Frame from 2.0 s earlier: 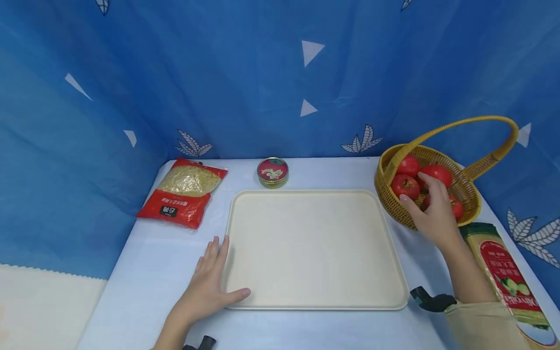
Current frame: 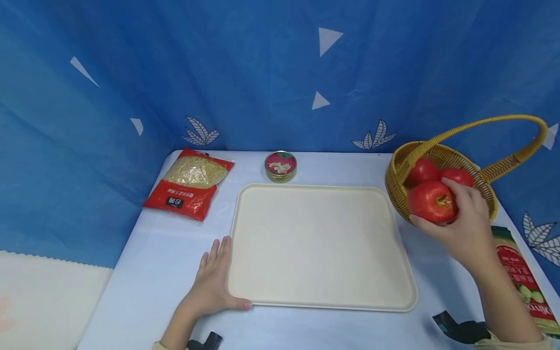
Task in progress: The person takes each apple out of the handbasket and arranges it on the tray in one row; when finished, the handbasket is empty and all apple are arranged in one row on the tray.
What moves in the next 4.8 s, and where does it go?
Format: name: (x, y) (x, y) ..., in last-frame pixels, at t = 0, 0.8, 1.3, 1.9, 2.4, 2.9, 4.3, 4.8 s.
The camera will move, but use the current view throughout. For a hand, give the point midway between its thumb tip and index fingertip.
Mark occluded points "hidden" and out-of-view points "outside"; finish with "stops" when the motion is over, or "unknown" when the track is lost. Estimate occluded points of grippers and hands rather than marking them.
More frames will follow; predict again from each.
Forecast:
red apple: (432, 202) (293, 216) (257, 214) (249, 217) stops
right hand: (432, 200) (288, 217) (252, 215) (243, 218) (246, 218) (313, 204) (460, 199) (457, 202)

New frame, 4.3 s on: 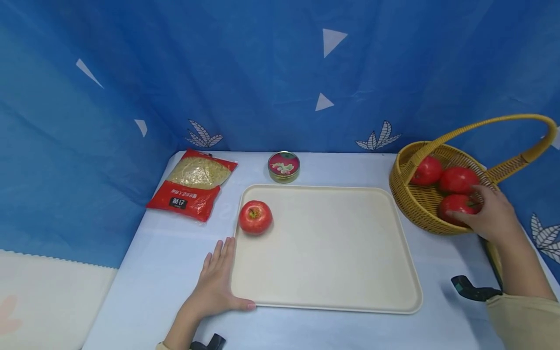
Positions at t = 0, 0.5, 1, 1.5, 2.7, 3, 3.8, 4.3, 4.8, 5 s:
red apple: (458, 209) (457, 208) (450, 206) (448, 205) (358, 205) (325, 211) (297, 215) stops
right hand: (467, 200) (464, 203) (453, 202) (453, 203) (353, 204) (319, 212) (291, 216) (293, 217) stops

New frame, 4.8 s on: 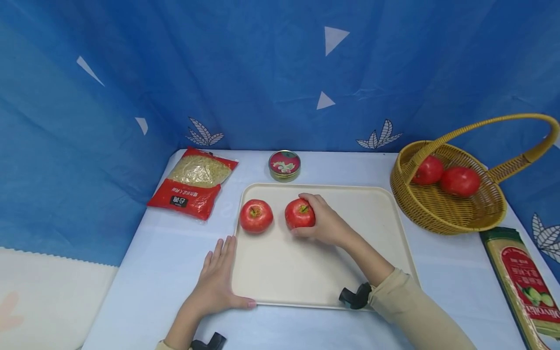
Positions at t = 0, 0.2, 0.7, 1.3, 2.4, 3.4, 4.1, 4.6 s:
red apple: (428, 170) (428, 170) (428, 170) (428, 170) (427, 170) (423, 174) (421, 180) (439, 184)
right hand: (295, 215) (297, 215) (343, 210) (439, 186) (428, 163) (424, 172) (421, 182) (440, 181)

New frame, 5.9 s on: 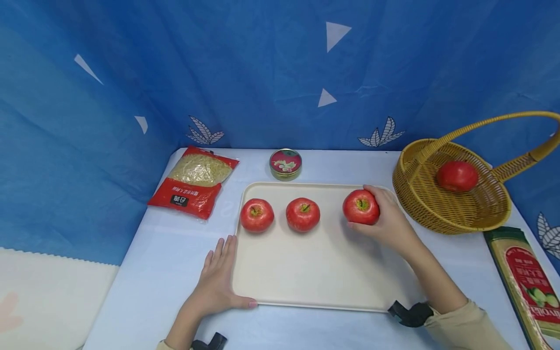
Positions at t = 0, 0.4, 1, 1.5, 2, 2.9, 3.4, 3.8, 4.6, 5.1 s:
red apple: (361, 208) (350, 214) (344, 216) stops
right hand: (358, 205) (349, 212) (342, 214) (348, 210) (413, 190) (462, 173) (460, 173) (459, 177) (454, 182) (466, 178)

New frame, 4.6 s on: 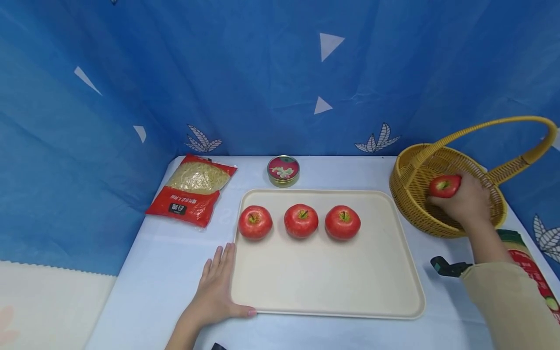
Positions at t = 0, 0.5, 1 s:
red apple: (445, 187) (457, 186) (420, 210)
right hand: (450, 186) (462, 181) (421, 206)

